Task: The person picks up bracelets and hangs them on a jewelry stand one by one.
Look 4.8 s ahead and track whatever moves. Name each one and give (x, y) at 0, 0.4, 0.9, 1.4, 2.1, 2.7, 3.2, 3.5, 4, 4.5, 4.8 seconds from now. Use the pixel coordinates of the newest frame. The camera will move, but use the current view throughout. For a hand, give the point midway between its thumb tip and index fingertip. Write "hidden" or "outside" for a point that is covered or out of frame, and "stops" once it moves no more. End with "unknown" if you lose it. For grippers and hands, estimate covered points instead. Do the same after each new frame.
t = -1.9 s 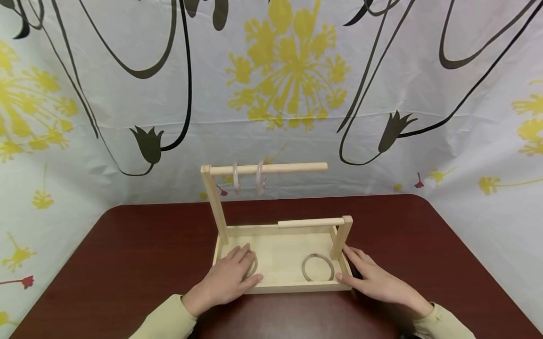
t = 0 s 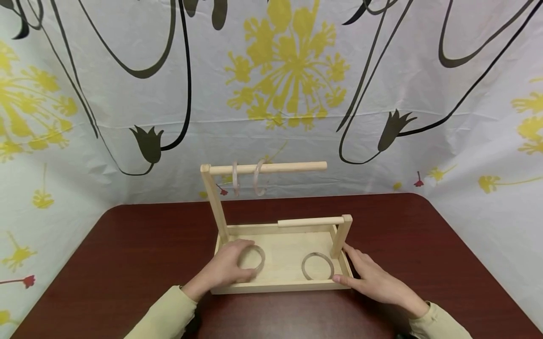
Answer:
translucent pale bangle bracelet: (250, 261) (252, 258) (253, 251) (253, 241) (266, 233) (279, 232) (288, 231) (296, 229) (302, 227) (311, 228) (317, 227)
left hand: (260, 258) (265, 255) (264, 248) (262, 236) (275, 230) (286, 229) (295, 227) (301, 225) (307, 223) (315, 223) (322, 224)

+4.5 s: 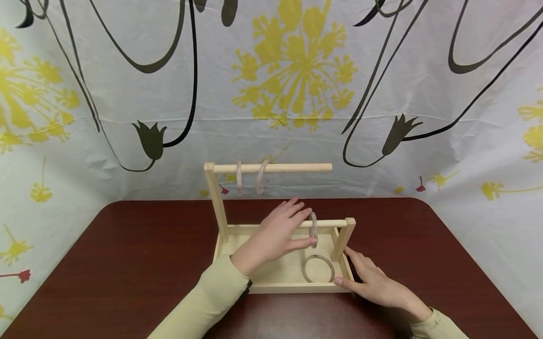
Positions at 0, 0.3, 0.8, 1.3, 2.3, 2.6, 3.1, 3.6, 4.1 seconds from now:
translucent pale bangle bracelet: (314, 230) (321, 229) (329, 230) stops
left hand: (318, 225) (325, 226) (333, 227) (333, 227) (316, 223) (304, 224) (296, 225) (293, 232) (302, 255)

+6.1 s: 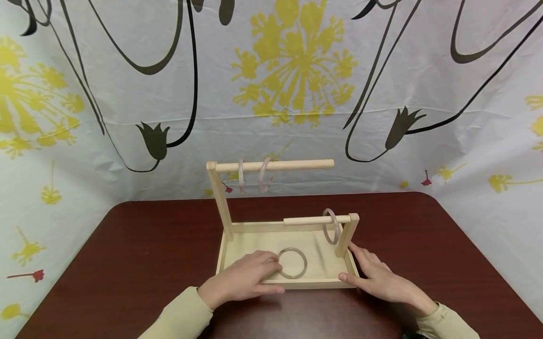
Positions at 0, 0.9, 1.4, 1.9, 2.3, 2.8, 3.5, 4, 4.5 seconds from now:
translucent pale bangle bracelet: (292, 263) (279, 261) (274, 261) (267, 264) (266, 261) (264, 262) (267, 251) (266, 248) (268, 241)
left hand: (287, 281) (285, 262) (281, 262) (273, 262) (274, 260) (273, 262) (275, 247) (277, 244) (275, 239)

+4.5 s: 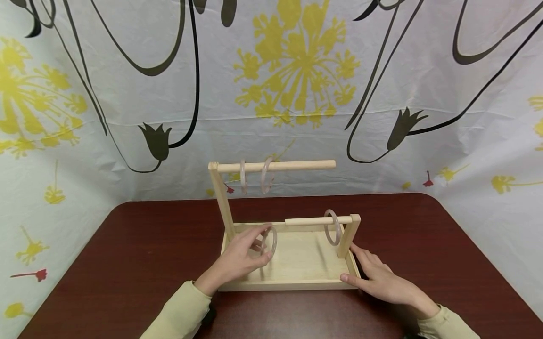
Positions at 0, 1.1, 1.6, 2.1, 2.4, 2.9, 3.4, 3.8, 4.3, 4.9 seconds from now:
translucent pale bangle bracelet: (269, 242) (279, 232) (285, 230) (293, 230) (298, 229) (306, 229) stops
left hand: (277, 239) (286, 229) (293, 227) (301, 227) (305, 226) (312, 224) (317, 223) (314, 222) (296, 224) unknown

